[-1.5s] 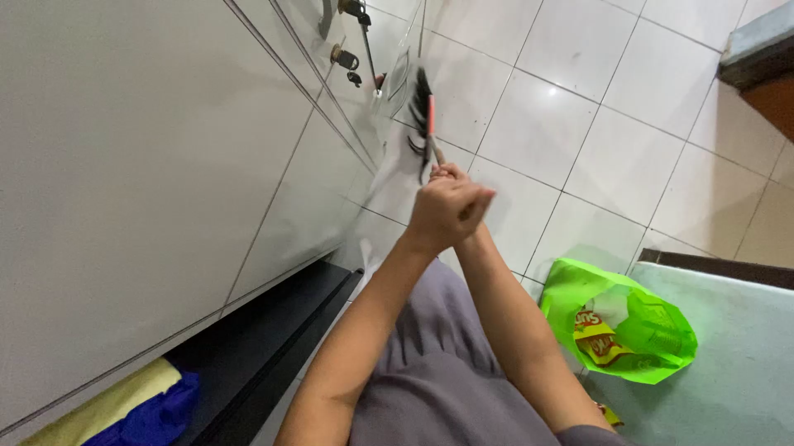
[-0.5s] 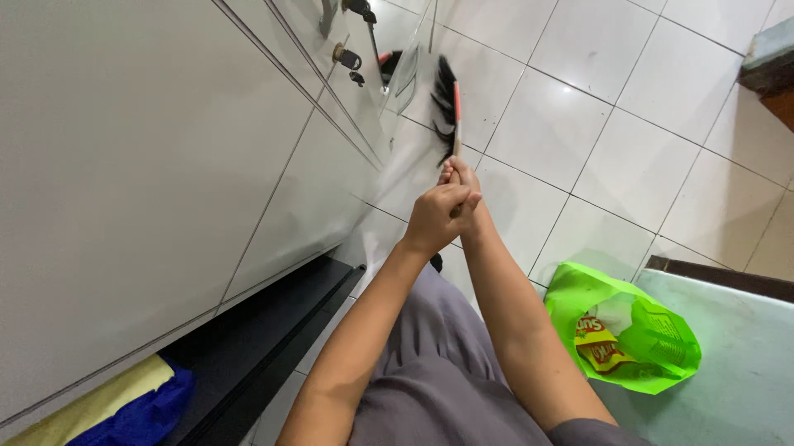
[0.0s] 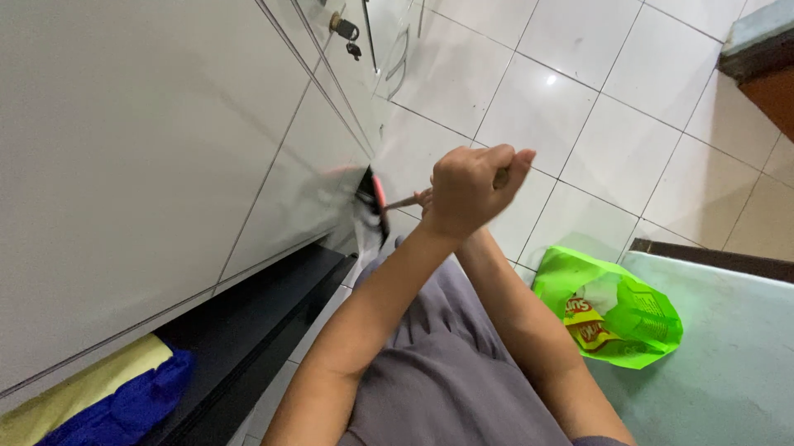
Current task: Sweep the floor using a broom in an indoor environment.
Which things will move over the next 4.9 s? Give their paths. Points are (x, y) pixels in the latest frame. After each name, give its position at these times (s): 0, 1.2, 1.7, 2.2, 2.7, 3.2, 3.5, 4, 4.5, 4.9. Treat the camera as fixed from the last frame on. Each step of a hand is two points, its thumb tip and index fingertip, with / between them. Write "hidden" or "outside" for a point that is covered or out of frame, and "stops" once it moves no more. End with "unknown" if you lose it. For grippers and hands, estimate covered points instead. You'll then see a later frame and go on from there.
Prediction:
broom with wooden handle, red head and black bristles: (404, 202) (450, 155) (418, 188) (479, 129) (409, 209) (473, 155) (494, 118) (498, 113) (476, 184) (524, 129)
left hand: (531, 154)/(495, 178) (568, 193)/(523, 195) (541, 172)/(518, 177) (526, 190)/(507, 191) (547, 163)/(521, 175) (550, 182)/(525, 187) (530, 172)/(510, 171) (543, 43)/(494, 78) (507, 134)/(483, 158) (529, 99)/(501, 127)
right hand: (436, 183)/(436, 190) (479, 162)/(467, 165) (478, 164)/(468, 171) (474, 145)/(472, 153) (497, 155)/(484, 162) (504, 146)/(489, 160) (496, 120)/(490, 137) (496, 109)/(491, 113) (472, 183)/(475, 180) (484, 119)/(481, 126)

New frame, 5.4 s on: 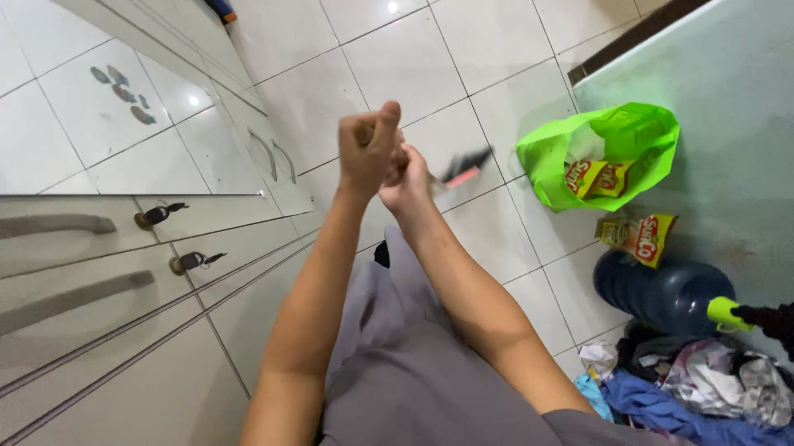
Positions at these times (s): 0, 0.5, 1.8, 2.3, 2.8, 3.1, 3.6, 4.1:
broom with wooden handle, red head and black bristles: (437, 186) (473, 191) (536, 59) (574, 3) (617, 31) (637, 9) (591, 31) (603, 27)
left hand: (394, 106)/(395, 149) (432, 141)/(429, 177) (531, 41)/(519, 75) outside/(557, 29) (629, 33)/(614, 47) (678, 27)/(655, 39) (607, 32)/(591, 53) (599, 44)/(590, 57)
right hand: (404, 146)/(394, 143) (431, 170)/(435, 177) (494, 79)/(495, 89) (533, 31)/(536, 43) (564, 71)/(563, 78) (582, 58)/(581, 68) (544, 63)/(549, 72) (547, 67)/(548, 73)

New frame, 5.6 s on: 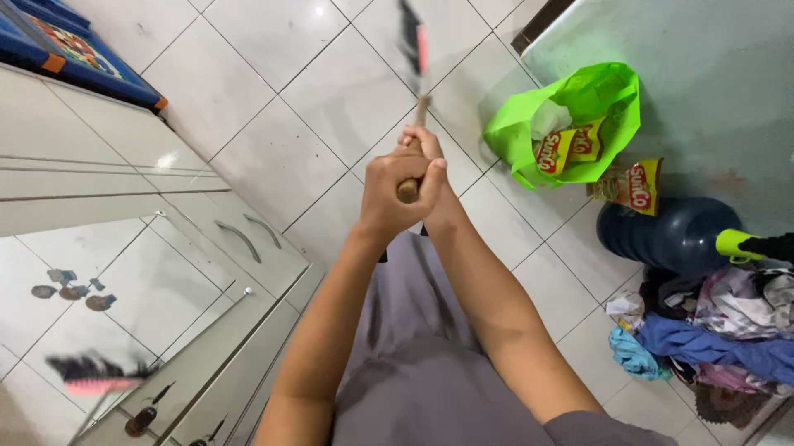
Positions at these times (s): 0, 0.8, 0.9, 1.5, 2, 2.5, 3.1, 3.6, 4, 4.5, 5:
broom with wooden handle, red head and black bristles: (421, 115) (423, 159) (454, 163) (414, 204) (495, 244) (406, 204) (374, 236) (353, 211) (347, 248) (416, 301) (398, 311)
left hand: (438, 161)/(421, 183) (464, 201)/(443, 221) (460, 204)/(440, 222) (471, 229)/(456, 250) (472, 249)/(458, 271) (429, 228)/(413, 259) (350, 210)/(353, 235) (346, 241)/(348, 255) (410, 286)/(394, 297) (449, 324)/(433, 327) (462, 282)/(449, 286)
right hand: (406, 126)/(409, 140) (436, 160)/(428, 174) (437, 161)/(439, 178) (436, 206)/(426, 212) (449, 214)/(448, 225) (405, 196)/(399, 215) (375, 211)/(375, 222) (349, 208)/(328, 229) (361, 238)/(372, 255) (393, 289)/(389, 315) (408, 242)/(412, 252)

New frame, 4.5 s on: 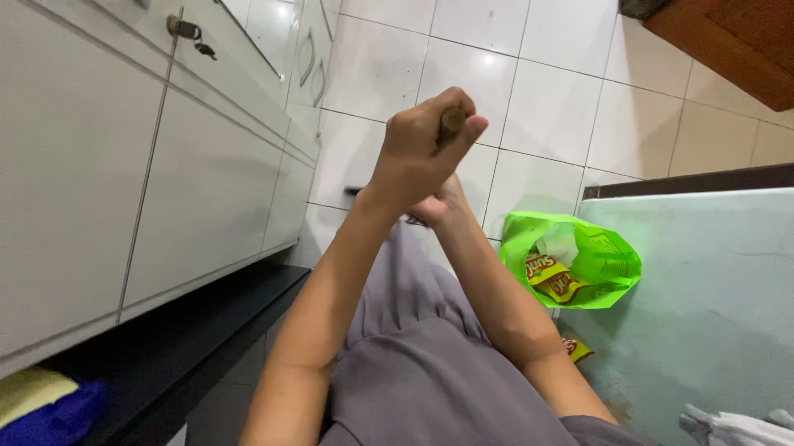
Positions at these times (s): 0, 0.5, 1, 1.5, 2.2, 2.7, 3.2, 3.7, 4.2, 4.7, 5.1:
broom with wooden handle, red head and black bristles: (452, 124) (386, 175) (403, 123) (361, 142) (312, 87) (332, 22) outside outside (356, 12) outside (332, 12)
left hand: (486, 117)/(462, 124) (472, 172)/(458, 169) (464, 148)/(443, 151) (441, 120)/(420, 127) (403, 71)/(373, 89) (382, 40)/(367, 53) outside/(389, 14) outside outside outside outside
right hand: (425, 129)/(403, 137) (434, 160)/(427, 169) (432, 130)/(417, 137) (419, 129)/(408, 140) (366, 76)/(360, 80) (378, 48)/(375, 54) outside/(393, 1) outside (413, 10)/(399, 20) outside outside/(405, 1)

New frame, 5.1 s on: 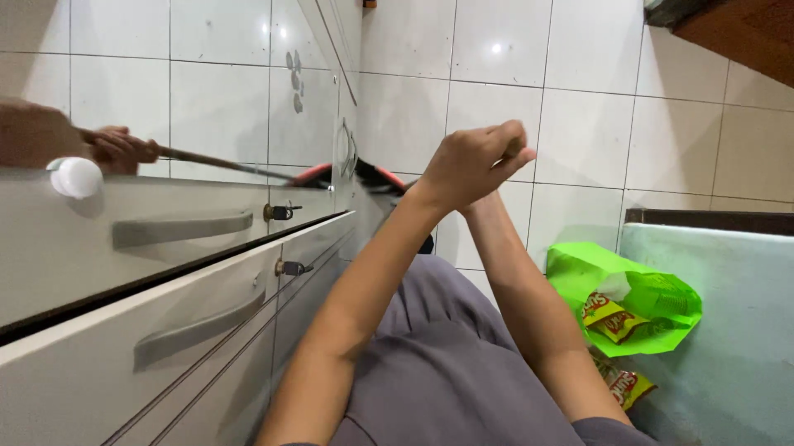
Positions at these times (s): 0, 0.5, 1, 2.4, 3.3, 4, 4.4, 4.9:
broom with wooden handle, red head and black bristles: (404, 187) (444, 144) (412, 180) (458, 241) (551, 125) (543, 153) (579, 59) (572, 91)
left hand: (534, 155)/(510, 150) (496, 198)/(493, 182) (542, 157)/(525, 152) (557, 211)/(544, 203) (585, 166)/(567, 170) (595, 99)/(572, 120) (601, 43)/(574, 66) (616, 32)/(585, 46)
right hand: (469, 134)/(463, 143) (457, 143)/(452, 149) (478, 139)/(466, 142) (514, 179)/(503, 190) (541, 135)/(532, 142) (531, 162)/(532, 163) (553, 76)/(544, 81) (565, 115)/(562, 115)

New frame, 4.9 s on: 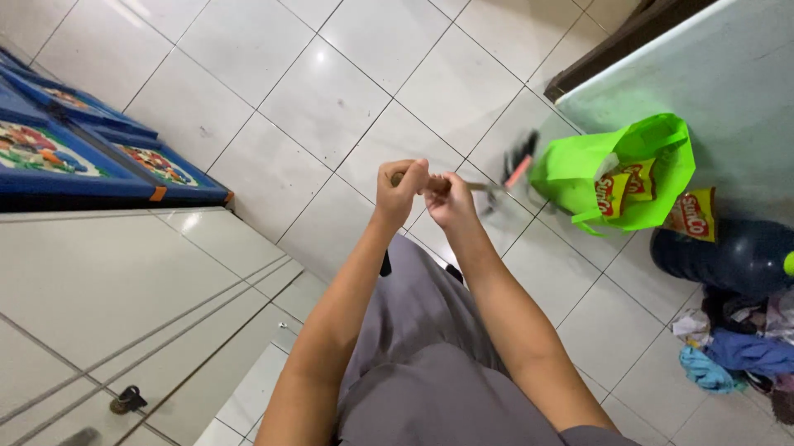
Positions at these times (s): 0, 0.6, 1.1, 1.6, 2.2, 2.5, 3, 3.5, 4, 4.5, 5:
broom with wooden handle, red head and black bristles: (437, 183) (365, 144) (359, 188) (292, 156) (269, 212) (343, 161) (278, 163) (270, 165) (224, 175) (276, 246) (221, 157)
left hand: (424, 162)/(416, 190) (393, 160)/(384, 188) (309, 141)/(311, 181) (312, 152)/(312, 189) (320, 150)/(317, 150) (339, 146)/(338, 164) (342, 178)/(334, 184) (257, 139)/(270, 155) (270, 163)/(271, 175) (291, 155)/(280, 187) (252, 144)/(257, 183)
right hand: (445, 171)/(444, 178) (378, 150)/(374, 160) (375, 177)/(374, 182) (327, 157)/(318, 167) (315, 160)/(323, 175) (326, 171)/(335, 185) (312, 163)/(310, 170) (263, 172)/(265, 191) (266, 162)/(270, 170) (308, 212)/(319, 219) (268, 156)/(268, 158)

